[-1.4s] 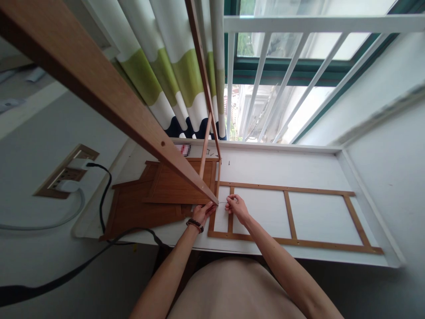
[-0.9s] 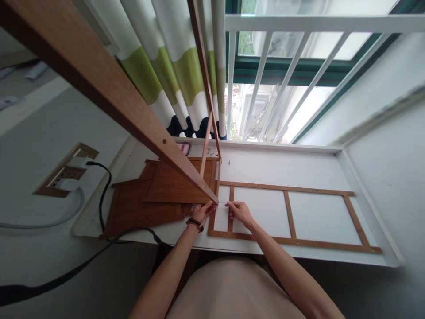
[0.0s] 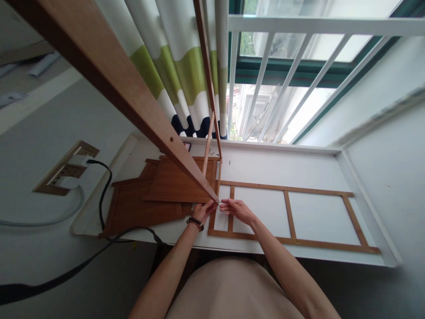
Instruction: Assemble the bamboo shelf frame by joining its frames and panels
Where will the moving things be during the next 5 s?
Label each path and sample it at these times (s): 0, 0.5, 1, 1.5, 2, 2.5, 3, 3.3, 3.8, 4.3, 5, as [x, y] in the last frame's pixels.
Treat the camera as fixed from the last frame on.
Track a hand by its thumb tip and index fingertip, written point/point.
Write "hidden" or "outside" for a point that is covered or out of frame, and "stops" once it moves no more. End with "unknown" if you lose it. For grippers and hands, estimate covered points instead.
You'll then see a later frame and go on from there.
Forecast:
small metal hex key: [223, 203] [224, 202] [223, 201] [223, 202] [223, 201] [223, 202] [223, 201] [222, 200] [226, 207] [233, 202] [231, 201]
left hand: [214, 201]/[214, 202] [214, 201]/[214, 202] [214, 201]/[214, 202] [214, 201]/[214, 202] [214, 201]/[214, 202] [214, 201]/[213, 202] [214, 201]/[214, 201] [214, 201]/[214, 201] [214, 201]/[214, 202] [210, 206]/[206, 211] [214, 199]/[223, 187]
right hand: [229, 198]/[222, 201] [228, 196]/[226, 201] [228, 200]/[226, 210] [229, 201]/[225, 201] [227, 200]/[224, 203] [229, 198]/[228, 201] [229, 201]/[229, 208] [227, 202]/[227, 207] [229, 205]/[225, 212] [233, 203]/[233, 209] [230, 203]/[228, 200]

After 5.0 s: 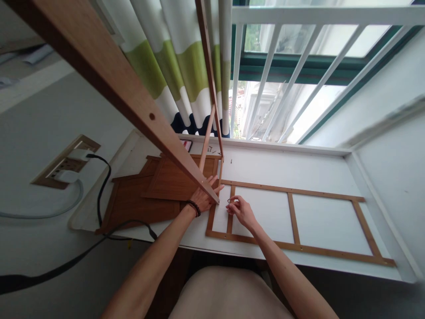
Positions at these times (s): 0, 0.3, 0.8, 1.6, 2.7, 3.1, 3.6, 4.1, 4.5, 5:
left hand: [213, 198]/[223, 186] [213, 202]/[226, 197] [216, 200]/[220, 199] [218, 199]/[219, 197] [218, 200]/[219, 198] [219, 200]/[219, 199] [219, 201]/[219, 199] [218, 200]/[219, 199] [220, 201]/[219, 199] [210, 204]/[226, 186]
right hand: [230, 203]/[228, 200] [226, 203]/[225, 204] [226, 201]/[225, 202] [225, 201]/[225, 203] [227, 200]/[225, 203] [226, 200]/[224, 203] [225, 201]/[224, 204] [222, 198]/[226, 200] [227, 206]/[223, 198] [225, 205]/[223, 199]

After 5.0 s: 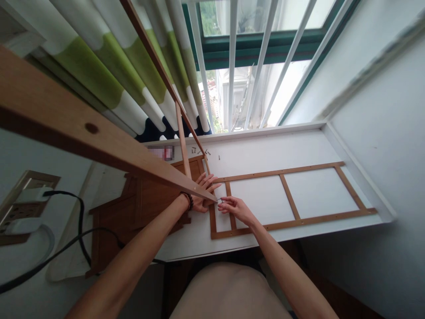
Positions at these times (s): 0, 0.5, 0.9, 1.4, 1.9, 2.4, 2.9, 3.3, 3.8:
small metal hex key: [220, 200] [218, 195] [216, 191] [217, 191] [217, 189] [219, 193] [222, 193] [228, 190] [221, 196]
left hand: [208, 208]/[220, 186] [211, 202]/[215, 195] [211, 201]/[216, 194] [211, 201]/[215, 195] [212, 200]/[217, 194] [211, 198]/[215, 193] [213, 200]/[217, 195] [212, 199]/[219, 191] [212, 199]/[218, 185]
right hand: [223, 206]/[220, 199] [219, 192]/[220, 200] [217, 189]/[217, 198] [217, 192]/[218, 198] [219, 192]/[215, 191] [218, 197]/[218, 198] [218, 198]/[217, 195] [223, 196]/[221, 195] [217, 197]/[217, 201]

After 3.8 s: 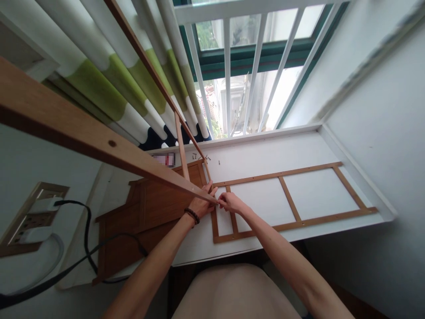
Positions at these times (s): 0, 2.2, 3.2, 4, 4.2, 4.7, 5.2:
small metal hex key: [220, 199] [223, 162] stops
small dark screw: hidden [208, 159] [218, 176] [220, 197] stops
left hand: [213, 204]/[219, 189] [189, 193]/[184, 183] [205, 208]/[210, 187] [213, 199]/[220, 194] [213, 200]/[220, 195] [212, 199]/[219, 194] [211, 203]/[221, 190]
right hand: [218, 201]/[219, 204] [212, 160]/[209, 160] [220, 178]/[218, 178] [221, 199]/[220, 197] [220, 198]/[218, 196] [219, 200]/[217, 196] [218, 197]/[216, 199]

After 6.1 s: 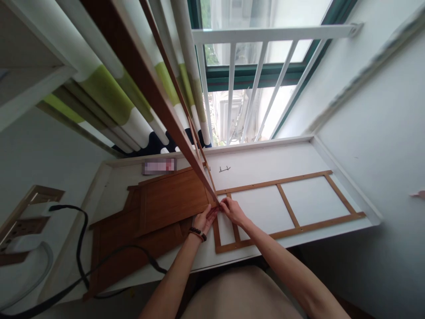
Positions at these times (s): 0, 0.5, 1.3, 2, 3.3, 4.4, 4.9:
small metal hex key: [224, 170] [224, 170] [224, 170] [224, 170] [224, 170] [230, 183] [229, 195]
right hand: [221, 203]/[220, 205] [221, 203]/[219, 205] [220, 203]/[217, 204] [219, 206]/[216, 203] [220, 206]/[214, 200] [229, 185]/[227, 186] [232, 196]/[229, 196]

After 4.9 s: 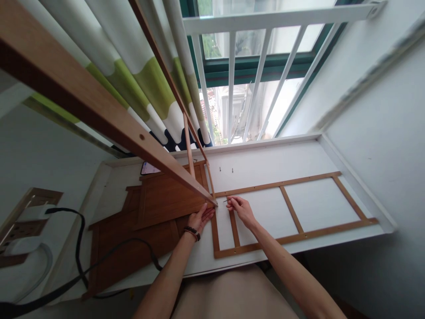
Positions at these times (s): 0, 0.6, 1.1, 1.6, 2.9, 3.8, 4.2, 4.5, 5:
right hand: [232, 199]/[228, 199] [228, 200]/[227, 202] [228, 201]/[228, 202] [227, 200]/[226, 201] [228, 198]/[223, 200] [227, 198]/[223, 200] [222, 198]/[222, 200] [220, 196]/[223, 201] [222, 202]/[222, 200]

